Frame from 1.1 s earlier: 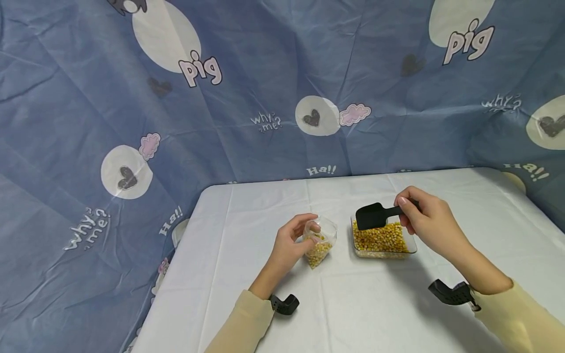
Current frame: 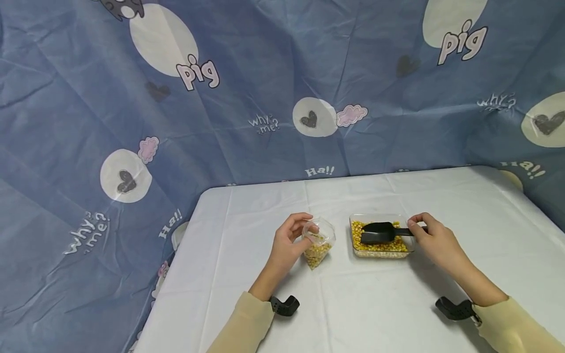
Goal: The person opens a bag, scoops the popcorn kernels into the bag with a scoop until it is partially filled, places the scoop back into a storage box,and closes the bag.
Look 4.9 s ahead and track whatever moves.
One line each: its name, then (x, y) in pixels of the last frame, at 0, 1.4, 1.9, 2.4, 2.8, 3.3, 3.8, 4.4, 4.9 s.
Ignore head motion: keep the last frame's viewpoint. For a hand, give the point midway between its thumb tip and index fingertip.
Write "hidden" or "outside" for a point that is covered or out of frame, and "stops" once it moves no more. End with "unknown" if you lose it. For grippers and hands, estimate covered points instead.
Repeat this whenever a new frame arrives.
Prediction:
right hand: (403, 222) (353, 227) (328, 236) (316, 241) (315, 240) (317, 238) (321, 236) stops

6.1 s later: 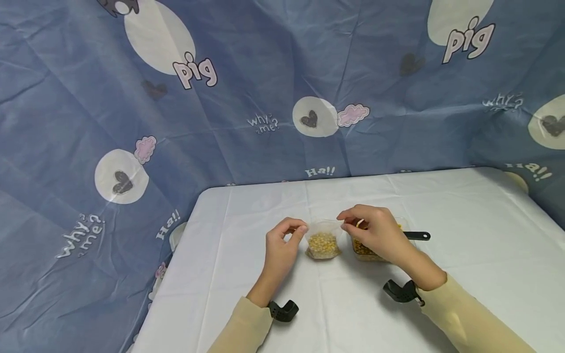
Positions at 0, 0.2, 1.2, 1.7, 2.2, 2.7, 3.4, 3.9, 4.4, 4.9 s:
left hand: (301, 227) (301, 227) (301, 230) (304, 230) (306, 232) (310, 235) (314, 238) (317, 241) (319, 242) (313, 241)
right hand: (335, 224) (335, 228) (330, 231) (329, 232) (328, 233) (326, 237) (325, 239) (321, 241) (321, 242) (326, 239)

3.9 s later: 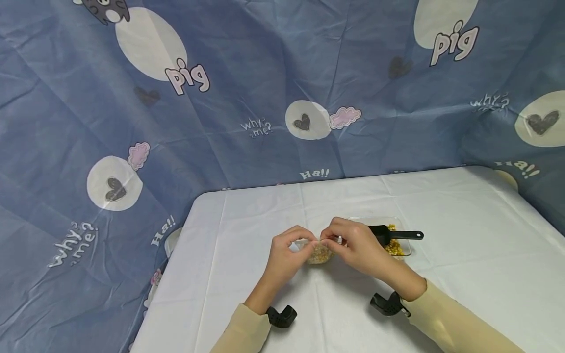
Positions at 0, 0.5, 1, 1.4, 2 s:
left hand: (311, 243) (313, 244) (307, 243) (295, 245) (291, 241)
right hand: (315, 243) (316, 244) (320, 240) (325, 238) (326, 235)

